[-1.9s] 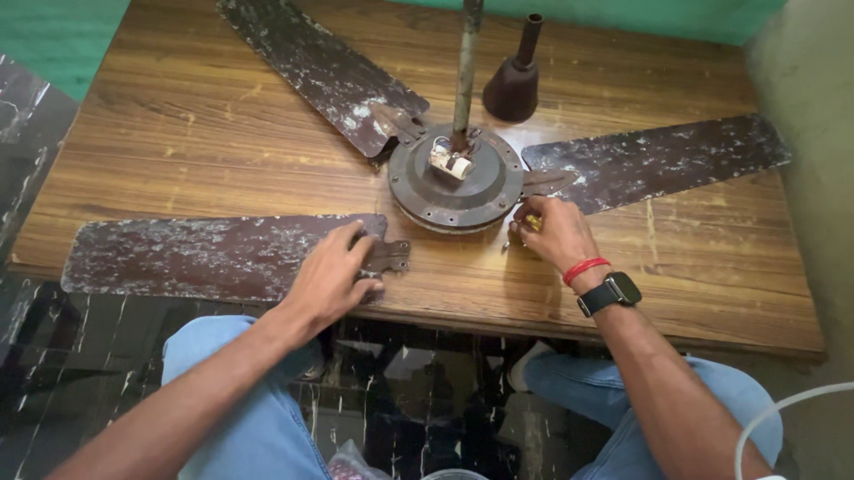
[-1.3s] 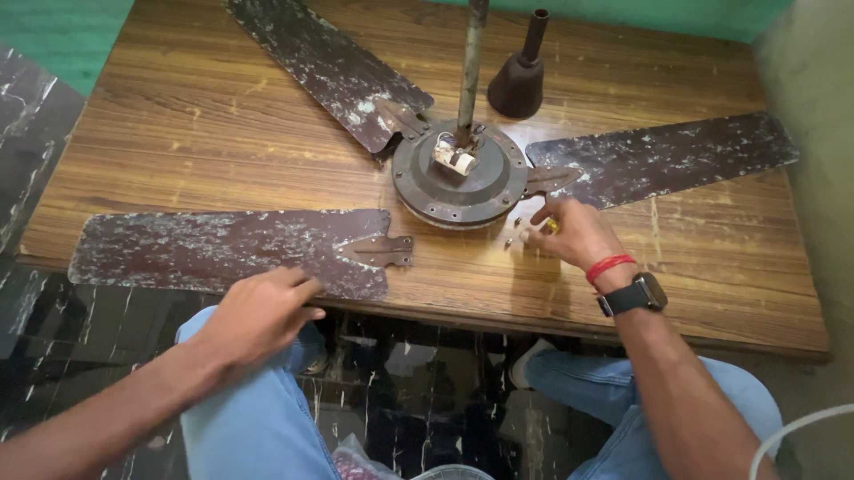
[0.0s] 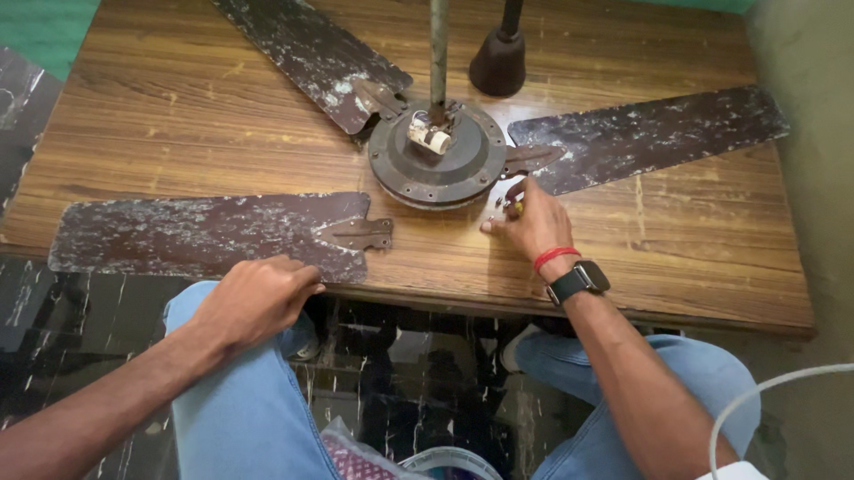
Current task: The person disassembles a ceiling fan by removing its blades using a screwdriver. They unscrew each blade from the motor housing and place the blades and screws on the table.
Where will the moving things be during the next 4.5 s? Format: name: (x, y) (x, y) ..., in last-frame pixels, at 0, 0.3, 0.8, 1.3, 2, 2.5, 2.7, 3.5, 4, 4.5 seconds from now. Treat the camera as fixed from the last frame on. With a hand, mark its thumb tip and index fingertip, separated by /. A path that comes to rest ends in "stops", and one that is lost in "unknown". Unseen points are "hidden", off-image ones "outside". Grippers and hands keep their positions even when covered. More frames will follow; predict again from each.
yellow screwdriver: (516, 208) (517, 205) (516, 203) (556, 184) (529, 112) (500, 77) (490, 117) (473, 100) (448, 105) (431, 112)
round fan motor with downrod: (436, 153) (436, 153) (436, 153) (436, 153) (424, 133) (422, 143) (425, 145) (425, 168) (426, 187) (428, 185)
brown fan blade with chipped paint: (314, 51) (314, 51) (314, 51) (314, 51) (305, 46) (297, 43) (298, 46) (304, 45) (311, 55) (319, 62)
small metal screw: hidden hidden hidden hidden hidden (386, 99) (391, 103) (398, 121) (410, 140) (411, 140)
left hand: (314, 291)/(302, 286) (315, 292)/(302, 289) (315, 289)/(305, 279) (309, 273)/(311, 263) (494, 158)/(425, 75) (483, 125)/(441, 103) (464, 111)/(450, 108) (467, 149)/(455, 144) (481, 166)/(465, 160) (479, 167)/(465, 157)
right hand: (483, 228)/(514, 196) (487, 219)/(512, 196) (496, 214)/(513, 194) (543, 180)/(549, 167) (521, 103)/(532, 70) (498, 62)/(512, 30) (497, 86)/(509, 56) (484, 84)/(487, 49) (453, 104)/(466, 70) (441, 108)/(442, 75)

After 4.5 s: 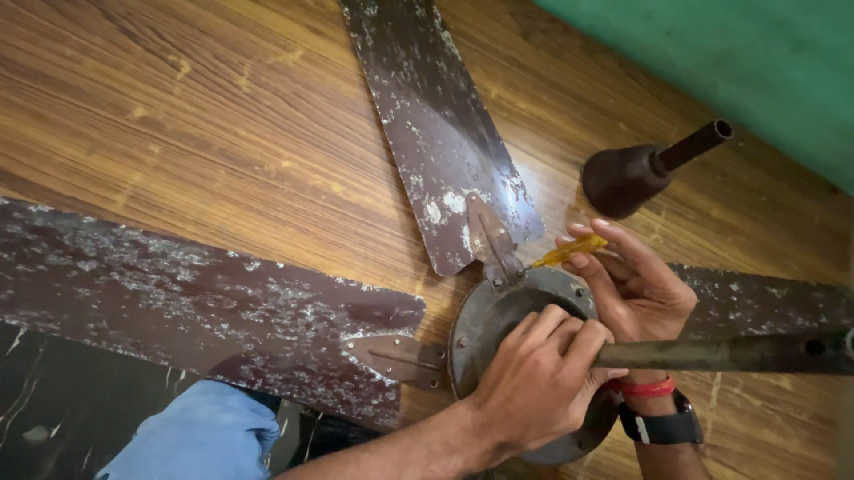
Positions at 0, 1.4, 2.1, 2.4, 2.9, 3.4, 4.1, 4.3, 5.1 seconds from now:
small metal screw: (520, 273) (531, 266) stops
left hand: (619, 375)/(599, 347) (457, 221)/(422, 211) (458, 240)/(457, 231) (455, 238)/(453, 231) (496, 258)/(453, 231) stops
right hand: (580, 255)/(601, 215) (578, 247)/(589, 215) (582, 245)/(586, 225) (575, 252)/(575, 229) (574, 252)/(589, 218) (582, 249)/(590, 224) (579, 247)/(587, 219) (575, 248)/(590, 222) (591, 243)/(600, 216)

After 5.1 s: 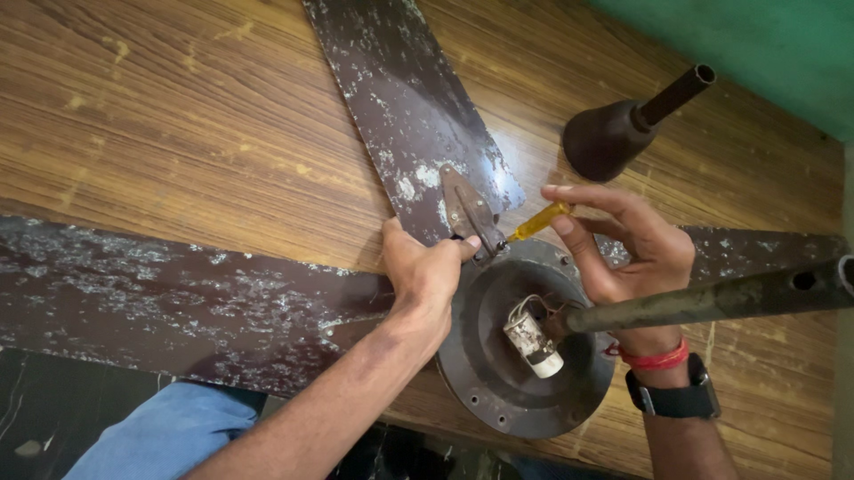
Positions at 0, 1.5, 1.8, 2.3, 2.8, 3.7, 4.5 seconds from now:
small metal screw: (502, 245) (512, 250) stops
left hand: (473, 244)/(430, 213) (477, 242)/(431, 210) (475, 245)/(426, 214) (487, 250)/(396, 180) (495, 270)/(500, 232) stops

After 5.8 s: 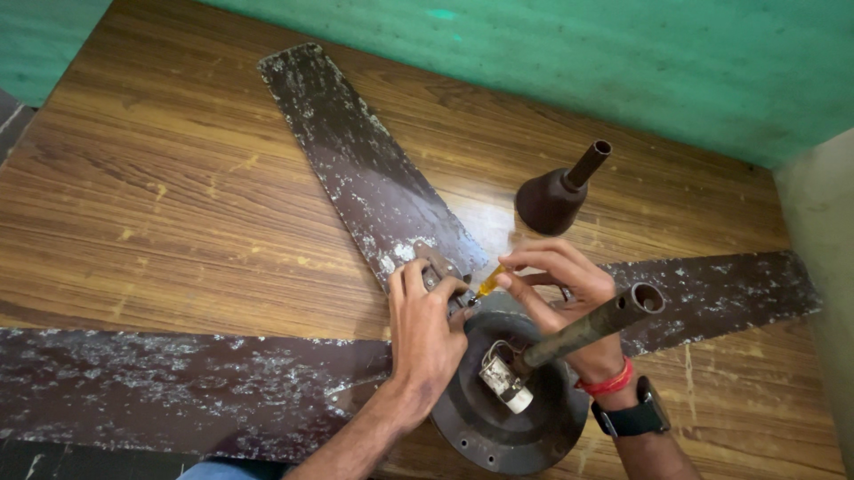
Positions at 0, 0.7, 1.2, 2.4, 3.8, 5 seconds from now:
right hand: (505, 279)/(504, 256) (511, 277)/(507, 254) (509, 277)/(506, 254) (513, 268)/(508, 249) (514, 269)/(513, 248) (516, 267)/(517, 244)

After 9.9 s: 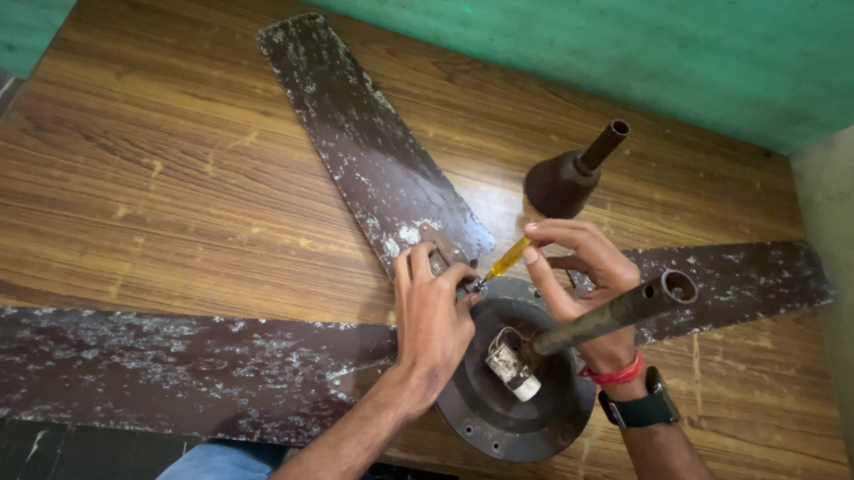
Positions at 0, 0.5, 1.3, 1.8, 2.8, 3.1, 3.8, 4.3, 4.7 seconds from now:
yellow screwdriver: (508, 257) (507, 257) (507, 257) (509, 258) (518, 259) (571, 263) (686, 359) outside (672, 392)
small metal screw: (478, 284) (477, 284) (477, 285) (478, 286) (484, 282) (480, 273) (465, 295) (524, 441) (637, 358)
left hand: (473, 303)/(473, 277) (475, 302)/(472, 275) (471, 304)/(473, 276) (476, 303)/(475, 278) (479, 293)/(477, 273) (482, 282)/(475, 269) (467, 301)/(461, 291) (519, 437)/(523, 431) (497, 406)/(496, 405)
right hand: (530, 252)/(531, 232) (527, 254)/(530, 235) (527, 251)/(529, 230) (530, 252)/(533, 229) (543, 256)/(541, 231) (601, 262)/(613, 236) (703, 312)/(663, 311) outside/(530, 441) (640, 370)/(641, 352)

